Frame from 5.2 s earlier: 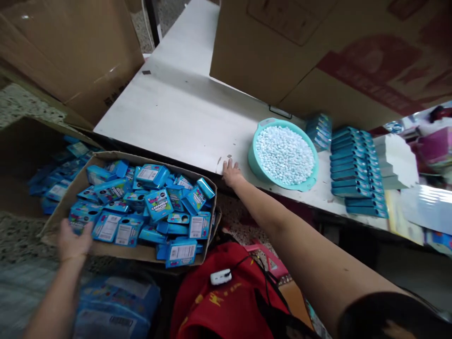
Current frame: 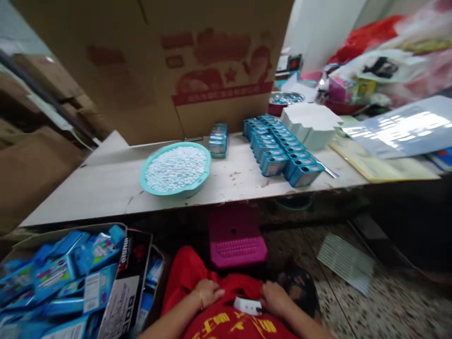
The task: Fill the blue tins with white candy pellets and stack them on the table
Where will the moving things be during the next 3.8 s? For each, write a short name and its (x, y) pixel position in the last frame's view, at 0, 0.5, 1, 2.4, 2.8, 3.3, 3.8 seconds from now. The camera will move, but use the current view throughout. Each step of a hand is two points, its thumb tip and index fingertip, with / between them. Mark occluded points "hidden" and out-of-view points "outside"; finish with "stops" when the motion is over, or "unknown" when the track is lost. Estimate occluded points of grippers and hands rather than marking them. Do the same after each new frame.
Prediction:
teal basket of white candy pellets: (176, 169) (176, 169) (173, 182) (237, 243) (222, 220) stops
clear pack of blue tins: (218, 140) (218, 140) (218, 140) (218, 140) (218, 140) (209, 139) (201, 135)
left hand: (223, 291)/(216, 300) (135, 179)/(132, 175) (154, 162)/(155, 164) (195, 228)/(196, 225) (162, 197)/(158, 193) (162, 200)/(159, 195) (163, 202)/(160, 196)
right hand: (258, 299)/(254, 293) (208, 191)/(212, 192) (199, 182)/(205, 181) (263, 219)/(260, 221) (225, 135)/(234, 135) (211, 142)/(221, 145) (197, 139)/(204, 141)

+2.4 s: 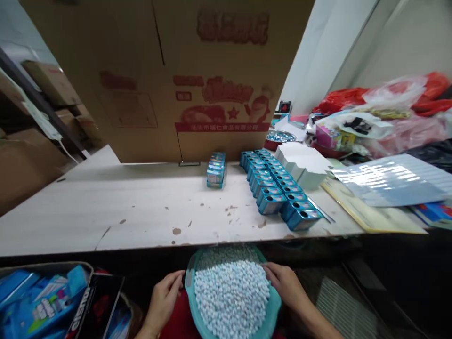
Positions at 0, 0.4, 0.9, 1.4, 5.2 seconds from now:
clear pack of blue tins: (216, 169) (216, 169) (209, 165) (202, 160) (166, 164)
narrow metal scoop: (321, 211) hidden hidden hidden (230, 297)
left hand: (183, 271)/(184, 265) (149, 226)/(145, 219) (148, 229)/(146, 222) (149, 232)/(147, 224) outside
right hand: (262, 264)/(258, 265) (225, 163)/(233, 163) (210, 167)/(219, 170) (196, 163)/(202, 164) (241, 321)/(245, 298)

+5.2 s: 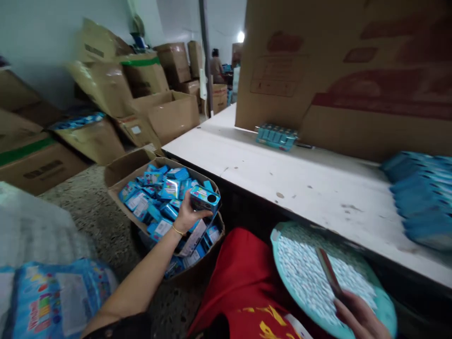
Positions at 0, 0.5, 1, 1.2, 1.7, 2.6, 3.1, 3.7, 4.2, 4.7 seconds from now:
narrow metal scoop: (331, 275) (381, 320) (331, 274) (336, 270) (347, 263) (330, 277) (343, 259) (353, 263) (331, 277) (346, 266)
blue candy tin: (205, 199) (296, 249) (303, 251) (294, 239) (304, 245) (308, 251) (300, 238) (300, 242) (305, 249) (297, 239)
left hand: (209, 211)/(197, 191) (298, 252)/(292, 240) (307, 252)/(302, 241) (297, 246)/(291, 234) (303, 251)/(302, 237) (308, 253)/(302, 240) (302, 248)/(297, 233) (300, 249)/(297, 235) (307, 253)/(301, 240) (297, 246)/(292, 232)
right hand: (337, 300)/(337, 290) outside/(395, 330) (335, 285)/(330, 272) (348, 288)/(341, 274) (369, 279)/(364, 278) (331, 283)/(328, 272) (369, 282)/(354, 269) (381, 281)/(370, 275) (338, 289)/(332, 278) (368, 290)/(356, 273)

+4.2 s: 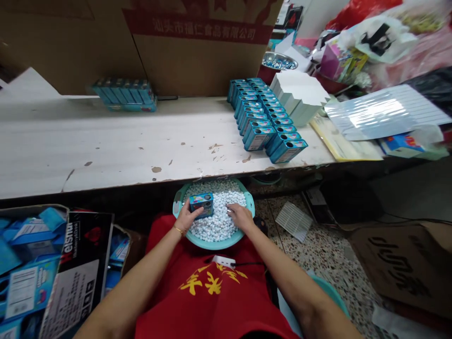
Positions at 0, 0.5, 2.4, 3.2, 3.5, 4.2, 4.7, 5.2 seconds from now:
narrow metal scoop: (226, 207) (222, 200) (221, 207) (217, 201) (219, 202) (221, 207) (220, 207) (231, 210)
blue candy tin: (201, 205) (190, 204) (200, 205) (195, 203) (194, 204) (194, 206) (192, 206) (188, 207)
left hand: (202, 208)/(198, 199) (191, 211)/(185, 200) (201, 209)/(197, 200) (195, 210)/(191, 199) (194, 211)/(190, 199) (193, 214)/(189, 202) (193, 214)/(188, 203) (191, 214)/(184, 204)
right hand: (230, 213)/(227, 207) (234, 208)/(229, 200) (227, 211)/(223, 206) (230, 205)/(227, 202) (229, 205)/(226, 203) (234, 211)/(226, 206) (235, 213)/(228, 206) (241, 215)/(236, 211)

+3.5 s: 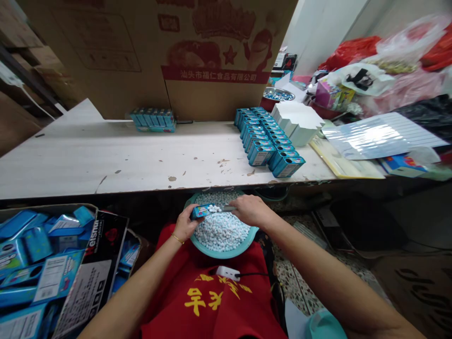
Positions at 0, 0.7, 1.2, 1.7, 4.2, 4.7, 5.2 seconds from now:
narrow metal scoop: (226, 208) (228, 213) (227, 214) (237, 220) (250, 226) (231, 217) (226, 208)
blue candy tin: (203, 211) (203, 213) (201, 213) (198, 213) (210, 160) stops
blue candy tin: hidden hidden hidden hidden (191, 266) (196, 217) (205, 209)
left hand: (203, 217)/(200, 207) (202, 221)/(199, 210) (202, 220)/(197, 210) (200, 219)/(194, 210) (182, 284)/(198, 258) (203, 230)/(192, 205) (213, 221)/(200, 197)
right hand: (236, 211)/(233, 210) (240, 217)/(233, 213) (241, 219)/(234, 214) (247, 225)/(242, 221) (258, 232)/(253, 227) (233, 222)/(231, 215) (237, 215)/(232, 210)

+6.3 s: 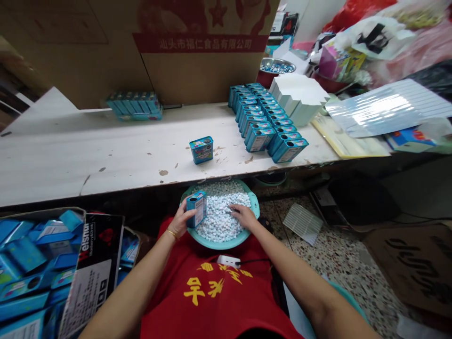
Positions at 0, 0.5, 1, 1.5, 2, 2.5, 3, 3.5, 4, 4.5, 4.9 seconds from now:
narrow metal scoop: (229, 208) (224, 199) (220, 200) (236, 211) (228, 202) (222, 200) (238, 202) (228, 209) (224, 199) (224, 201) (238, 204)
blue candy tin: (196, 208) (202, 203) (208, 204) (197, 206) (193, 204) (204, 203) (201, 204) (203, 207) (200, 204) (207, 206) (203, 205)
left hand: (196, 210)/(195, 196) (204, 212)/(204, 196) (206, 213)/(211, 196) (199, 209)/(198, 201) (195, 210)/(192, 197) (205, 212)/(208, 196) (201, 212)/(200, 198) (204, 211)/(202, 201) (201, 213)/(201, 197) (207, 214)/(210, 198) (202, 214)/(202, 200)
right hand: (231, 212)/(228, 207) (237, 204)/(231, 198) (224, 201)/(225, 197) (244, 214)/(239, 209) (238, 210)/(234, 203) (231, 203)/(230, 203) (251, 205)/(245, 202) (230, 214)/(227, 207) (237, 205)/(230, 199) (233, 202)/(228, 200) (253, 208)/(245, 204)

